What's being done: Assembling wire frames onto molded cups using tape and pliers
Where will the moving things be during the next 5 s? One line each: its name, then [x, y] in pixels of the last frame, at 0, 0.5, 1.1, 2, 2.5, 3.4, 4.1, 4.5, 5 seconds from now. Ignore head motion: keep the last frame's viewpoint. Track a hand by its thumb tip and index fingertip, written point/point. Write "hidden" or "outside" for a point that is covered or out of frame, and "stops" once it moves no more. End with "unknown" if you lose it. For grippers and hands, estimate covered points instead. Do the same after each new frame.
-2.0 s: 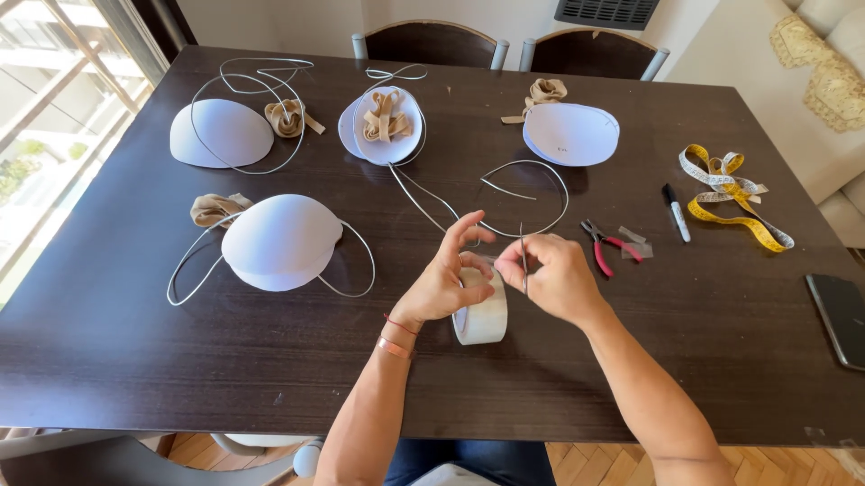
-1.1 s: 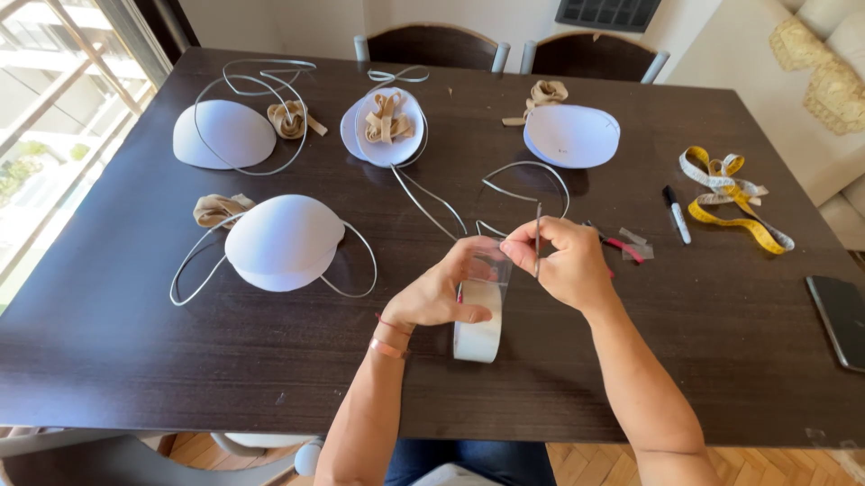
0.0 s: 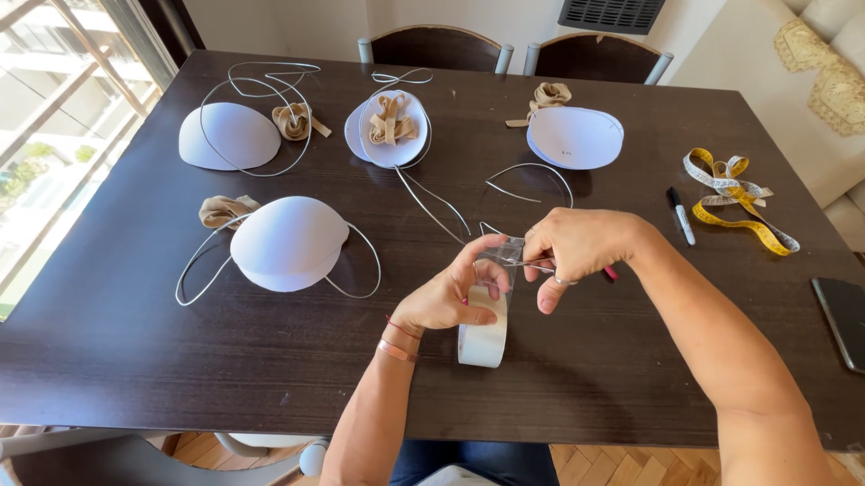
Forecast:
roll of clear tape: [481, 328] [481, 329] [481, 329] [482, 332] [483, 332] [486, 328] [486, 325] [497, 312] [489, 326]
small metal scissors: [532, 267] [534, 269] [519, 264] [576, 227] [559, 206] [627, 253] [544, 255] [553, 285] [569, 241]
small piece of clear tape: hidden hidden hidden [507, 250] [521, 224] hidden [620, 269] [620, 269] hidden
left hand: [496, 327]/[506, 237] [496, 327]/[508, 240] [495, 328]/[507, 240] [494, 329]/[508, 242] [495, 330]/[509, 235] [498, 317]/[510, 243] [501, 330]/[498, 227] [506, 326]/[509, 271] [495, 326]/[511, 255]
right hand: [538, 315]/[534, 282] [540, 315]/[532, 283] [532, 311]/[522, 281] [551, 264]/[552, 234] [530, 224]/[537, 215] [609, 266]/[632, 271] [518, 262]/[521, 262] [524, 270]/[527, 272] [535, 237]/[541, 240]

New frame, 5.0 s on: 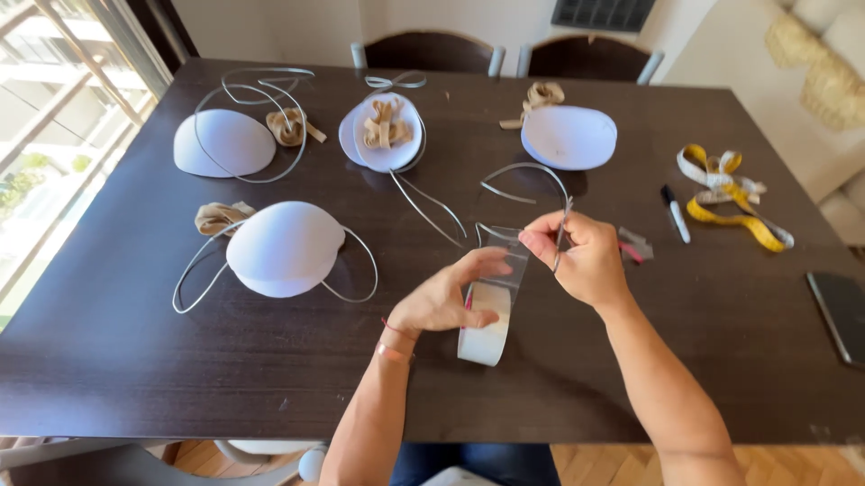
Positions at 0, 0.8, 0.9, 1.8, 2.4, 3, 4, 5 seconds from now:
roll of clear tape: [484, 324] [489, 340] stops
small metal scissors: [560, 238] [549, 249] [558, 242] [546, 269] [544, 270] [530, 265] [564, 219] [607, 209]
small piece of clear tape: hidden hidden hidden hidden hidden hidden [522, 244] [600, 225]
left hand: [490, 324]/[504, 253] [508, 323]/[521, 244] [506, 325]/[519, 245] [510, 310]/[520, 244] [511, 307]/[518, 240] [512, 309]/[519, 240] [511, 309]/[516, 232] [514, 310]/[506, 222]
right hand: [526, 235]/[532, 238] [515, 249]/[526, 220] [520, 241]/[535, 207] [559, 313]/[555, 288] [551, 322]/[539, 286] [542, 312]/[532, 285] [536, 253]/[530, 219] [608, 224]/[602, 221]

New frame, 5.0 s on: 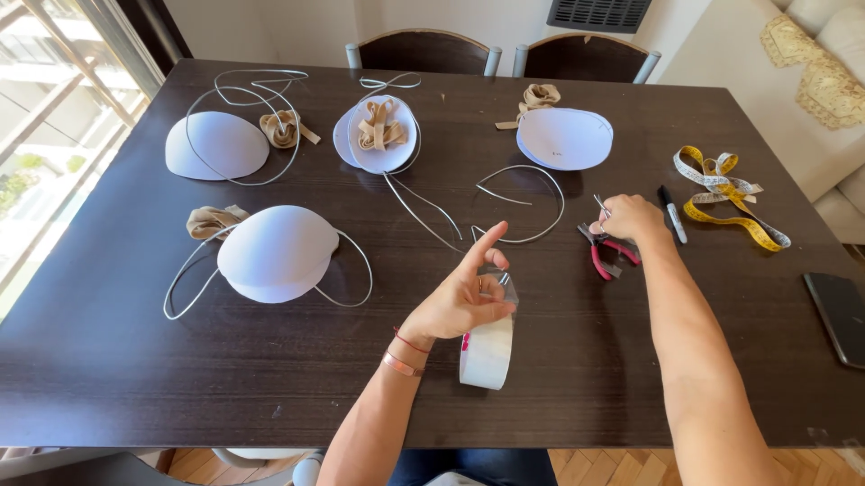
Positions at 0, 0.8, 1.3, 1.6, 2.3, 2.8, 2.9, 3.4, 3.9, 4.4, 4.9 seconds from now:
roll of clear tape: [487, 350] [482, 345] [483, 346] [482, 346] [483, 341] [492, 327] [496, 323] [498, 296] [466, 324] [474, 337] [472, 337]
small metal scissors: [603, 211] [528, 260] [537, 254] [532, 256] [539, 278] [532, 259] [536, 265] [531, 284] [547, 283] [517, 253] [543, 246]
left hand: [508, 314]/[500, 226] [504, 307]/[478, 215] [502, 309]/[479, 217] [502, 308]/[479, 217] [486, 270]/[457, 210] [509, 328]/[467, 216] [510, 341]/[471, 223] [530, 316]/[494, 243] [485, 316]/[483, 257] [485, 330]/[489, 248] [499, 312]/[484, 247]
right hand: [604, 226]/[598, 223] [506, 284]/[499, 257] [517, 273]/[509, 247] [513, 273]/[503, 251] [509, 271]/[529, 236] [502, 264]/[519, 216] [503, 263]/[524, 217] [511, 269]/[522, 229] [513, 273]/[549, 221] [491, 245]/[517, 187] [511, 281]/[537, 243]

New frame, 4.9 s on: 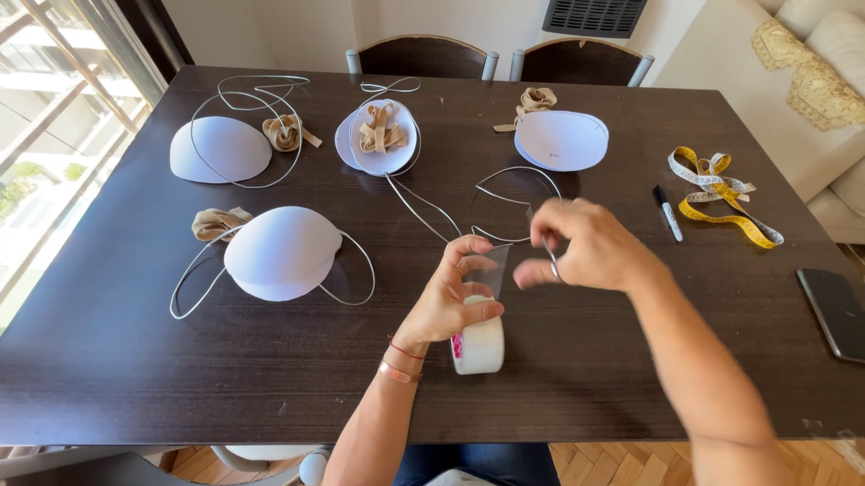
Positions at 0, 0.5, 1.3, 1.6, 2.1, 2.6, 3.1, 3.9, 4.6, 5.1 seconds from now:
small metal scissors: [546, 246] [527, 270] [519, 266] [506, 265] [501, 267] [526, 268] [543, 304] stops
small piece of clear tape: hidden hidden hidden hidden hidden [491, 250] [495, 239] [595, 198] [600, 236] [633, 211]
left hand: [503, 311]/[487, 248] [496, 289]/[489, 245] [493, 286]/[488, 241] [492, 286]/[487, 241] [494, 287]/[489, 242] [494, 286]/[486, 237] [495, 290]/[485, 230] [490, 292]/[467, 218] stops
right hand: [514, 280]/[540, 242] [533, 318]/[526, 282] [533, 309]/[535, 283] [518, 311]/[519, 283] [509, 314]/[512, 285] [539, 313]/[526, 273] [549, 312]/[545, 298] [612, 194]/[619, 187] [595, 237]/[604, 226] [639, 207]/[653, 203]

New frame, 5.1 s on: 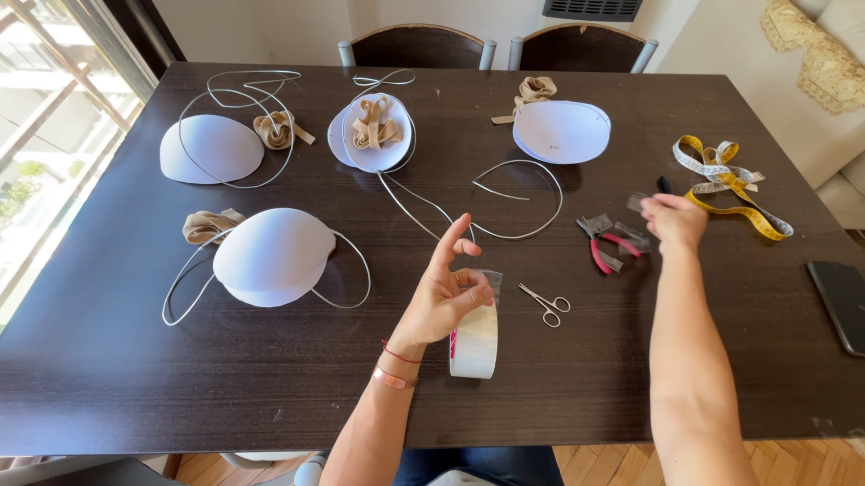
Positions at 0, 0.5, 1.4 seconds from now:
black and white marker: [665, 188] [665, 200] [618, 196]
small piece of clear tape: [638, 204] [673, 211] [602, 214]
right hand: [644, 200]/[658, 196] [685, 208]/[693, 202] [611, 198]/[618, 206]

